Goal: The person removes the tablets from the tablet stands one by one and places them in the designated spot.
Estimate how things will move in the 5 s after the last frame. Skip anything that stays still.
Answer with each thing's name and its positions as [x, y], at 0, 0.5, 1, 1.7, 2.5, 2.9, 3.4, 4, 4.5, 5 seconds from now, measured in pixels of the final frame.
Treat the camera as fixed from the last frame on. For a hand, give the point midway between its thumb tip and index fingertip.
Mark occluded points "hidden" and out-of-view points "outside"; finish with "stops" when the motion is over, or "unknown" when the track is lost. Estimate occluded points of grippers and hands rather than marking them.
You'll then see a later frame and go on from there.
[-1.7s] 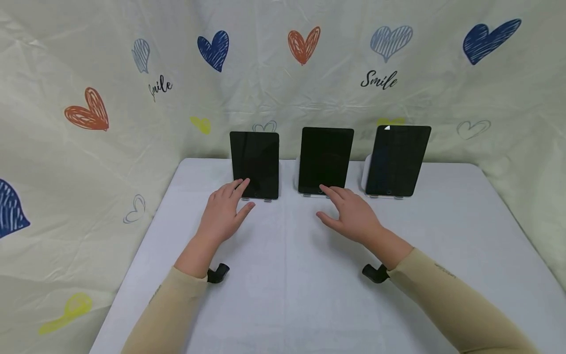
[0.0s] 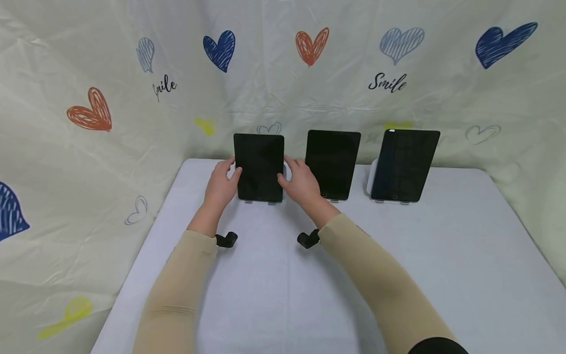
black tablet: [259, 168] [258, 170] [258, 169] [261, 188] [254, 228] [254, 241] [253, 245] stops
left hand: [244, 162] [241, 165] [240, 166] [240, 178] [236, 214] [238, 226] [238, 231] [239, 226] [256, 206] [278, 192]
right hand: [289, 165] [289, 165] [290, 165] [294, 177] [287, 214] [285, 227] [286, 233] [289, 230] [313, 214] [352, 198]

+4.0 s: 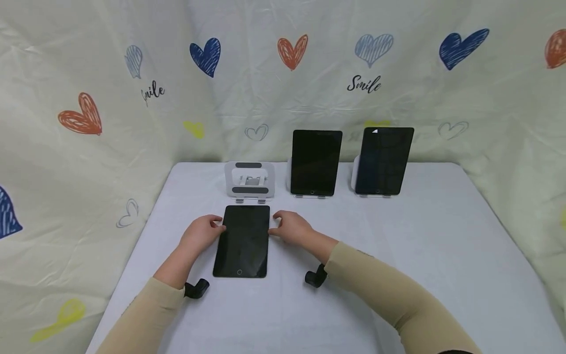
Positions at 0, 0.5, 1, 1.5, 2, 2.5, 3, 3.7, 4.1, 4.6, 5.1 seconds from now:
black tablet: [315, 163] [315, 163] [315, 163] [315, 163] [315, 163] [316, 163] [316, 164] [316, 165] [316, 170] [314, 193] [312, 219]
left hand: [229, 225] [245, 204] [266, 190] [282, 179] [297, 163] [302, 158] [299, 159] [299, 160] [299, 164] [298, 185] [295, 210]
right hand: [278, 226] [301, 209] [336, 193] [347, 182] [346, 162] [345, 155] [346, 157] [347, 159] [347, 163] [346, 183] [344, 207]

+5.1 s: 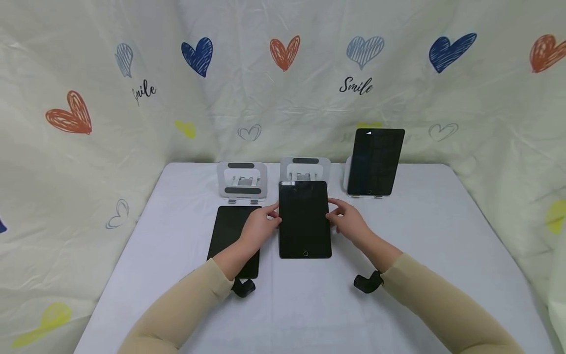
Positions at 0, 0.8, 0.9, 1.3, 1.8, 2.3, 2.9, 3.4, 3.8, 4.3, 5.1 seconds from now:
black tablet: [304, 219] [309, 238] [309, 238] [309, 238] [314, 237] stops
left hand: [287, 211] [291, 230] [291, 230] [292, 229] [300, 211] [327, 194] [358, 167] [364, 159] [363, 160] [362, 160] [364, 164]
right hand: [336, 207] [337, 229] [337, 229] [337, 226] [355, 210] [383, 192] [405, 165] [404, 160] [405, 159] [411, 161] [413, 167]

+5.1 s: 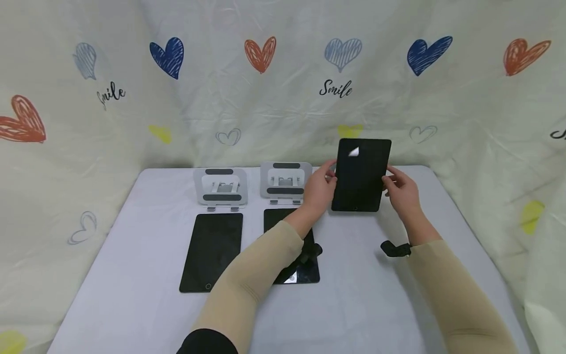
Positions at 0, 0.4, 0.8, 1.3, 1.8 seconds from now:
black tablet: [360, 175] [360, 195] [363, 221] [363, 237] [364, 245]
left hand: [345, 168] [344, 187] [346, 211] [344, 229] [345, 244]
right hand: [393, 170] [393, 188] [394, 214] [393, 228] [393, 237]

